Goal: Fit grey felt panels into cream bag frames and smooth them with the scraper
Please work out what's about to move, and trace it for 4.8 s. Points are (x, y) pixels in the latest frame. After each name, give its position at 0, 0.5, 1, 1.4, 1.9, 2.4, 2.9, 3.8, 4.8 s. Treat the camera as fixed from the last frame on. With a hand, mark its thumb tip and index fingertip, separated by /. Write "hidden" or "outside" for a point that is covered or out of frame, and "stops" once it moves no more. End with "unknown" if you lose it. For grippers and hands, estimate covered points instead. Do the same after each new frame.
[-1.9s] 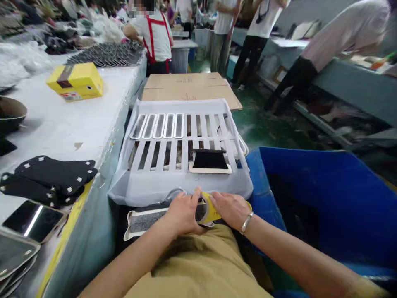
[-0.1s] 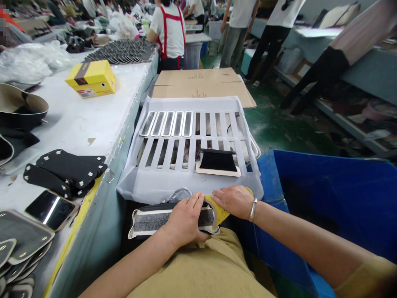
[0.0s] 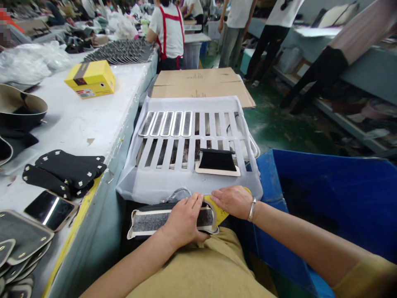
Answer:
yellow forked scraper: (225, 204) (227, 210) (238, 230) (236, 179) (217, 196) (213, 197) (211, 176) (244, 192) (231, 220)
left hand: (206, 233)/(204, 196) (207, 235)/(207, 201) (206, 238)/(206, 206) (209, 236)/(209, 207) (207, 236)/(204, 204) (207, 235)/(204, 203) (205, 235)/(202, 208) (208, 239)/(209, 203) (209, 234)/(205, 196)
right hand: (212, 197)/(217, 199) (215, 200)/(219, 202) (224, 214)/(231, 221) (227, 182)/(218, 173) (205, 203)/(205, 196) (208, 206)/(202, 198) (217, 163)/(199, 171) (250, 184)/(227, 186) (229, 231)/(226, 213)

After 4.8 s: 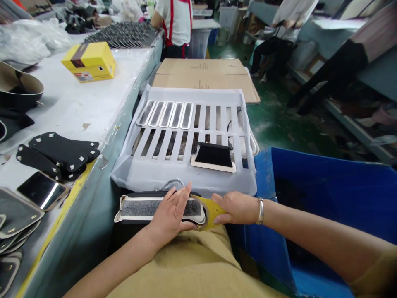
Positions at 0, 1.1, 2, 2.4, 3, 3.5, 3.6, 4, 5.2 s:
yellow forked scraper: (218, 213) (216, 213) (215, 216) (214, 214) (213, 217) (211, 219) (210, 219) (209, 220) (204, 215)
black bag with cream-edged grey felt panel: (161, 210) (159, 207) (158, 209) (158, 208) (156, 208) (155, 208) stops
left hand: (195, 225)/(194, 187) (194, 221)/(197, 187) (201, 247)/(199, 193) (188, 220)/(198, 192) (187, 213)/(200, 193) (186, 213)/(198, 192) (185, 212)/(198, 192) (185, 211)/(197, 191) (193, 223)/(193, 189)
right hand: (214, 223)/(215, 206) (212, 221)/(210, 208) (208, 225)/(211, 213) (208, 224)/(211, 212) (206, 225)/(211, 214) (203, 225)/(211, 218) (202, 225)/(210, 218) (201, 226)/(209, 218) (195, 220)/(203, 215)

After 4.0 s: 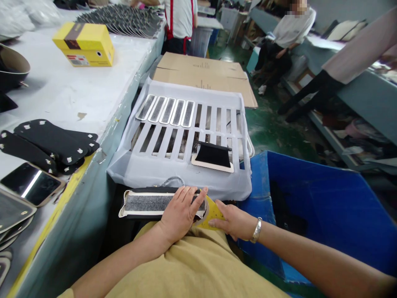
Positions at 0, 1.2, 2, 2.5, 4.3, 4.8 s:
yellow forked scraper: (216, 217) (211, 213) (239, 217) (240, 197) hidden (199, 184)
black bag with cream-edged grey felt panel: (163, 205) (161, 205) (164, 210) (164, 208) (162, 210) (154, 217)
left hand: (193, 209)/(206, 190) (200, 220)/(203, 188) (204, 224)/(200, 190) (203, 222)/(205, 196) (203, 223)/(203, 196) (120, 198)/(122, 177)
right hand: (210, 222)/(215, 215) (204, 217)/(210, 212) (243, 208)/(242, 194) (233, 186)/(226, 180) unknown

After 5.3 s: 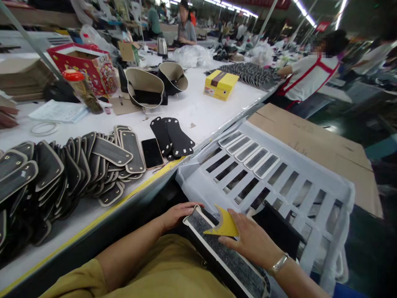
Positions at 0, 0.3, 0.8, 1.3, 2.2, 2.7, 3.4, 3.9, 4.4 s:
yellow forked scraper: (230, 226) (242, 219) (215, 224) (211, 209) (205, 203) (202, 201) (204, 200) (212, 208) (218, 224)
black bag with cream-edged grey felt panel: (225, 252) (223, 251) (216, 246) (213, 239) (210, 234) (208, 233) (210, 232) (217, 233) (224, 248)
left hand: (194, 211)/(202, 206) (195, 214)/(204, 206) (192, 211)/(200, 211) (192, 209)/(201, 209) (192, 208)/(198, 199) (191, 210)/(192, 199) (193, 210)/(195, 199) (197, 210)/(204, 202) (198, 205)/(205, 207)
right hand: (221, 235)/(227, 210) (232, 218)/(233, 227) (212, 212)/(216, 218) (199, 198)/(207, 205) (193, 194)/(200, 200) (188, 197)/(196, 198) (189, 198)/(196, 199) (196, 200)/(203, 205) (208, 209)/(214, 217)

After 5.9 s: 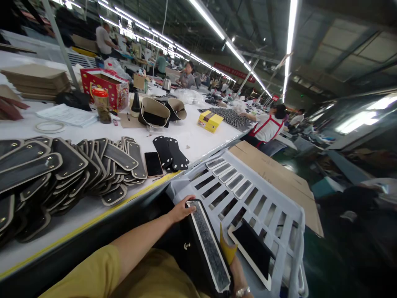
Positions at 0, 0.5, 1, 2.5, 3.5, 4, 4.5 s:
yellow forked scraper: hidden (221, 212) (200, 195) (197, 193) (192, 194) stops
black bag with cream-edged grey felt panel: (206, 247) (206, 230) (204, 225) (203, 222) hidden hidden hidden
left hand: (196, 206)/(196, 198) (187, 196)/(195, 199) (187, 197)/(193, 200) (179, 194)/(191, 198) unknown

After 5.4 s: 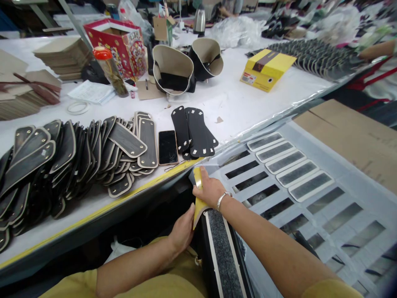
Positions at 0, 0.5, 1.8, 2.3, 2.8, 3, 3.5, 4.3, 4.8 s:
yellow forked scraper: (200, 199) (196, 197) (210, 204) outside outside outside outside (193, 289) (199, 205)
black bag with cream-edged grey felt panel: (223, 257) (225, 254) (227, 264) (220, 276) (220, 297) (217, 297) (202, 286) (174, 268) (187, 253)
left hand: (198, 204)/(207, 209) (203, 201)/(210, 200) (218, 223)/(215, 202) (206, 213)/(214, 206) (194, 262)/(231, 234) (194, 272)/(228, 239) (178, 280)/(200, 226) (157, 266)/(161, 275) (165, 219)/(174, 206)
right hand: (196, 187)/(203, 167) (189, 192)/(189, 169) (203, 192)/(206, 170) outside/(296, 281) unknown

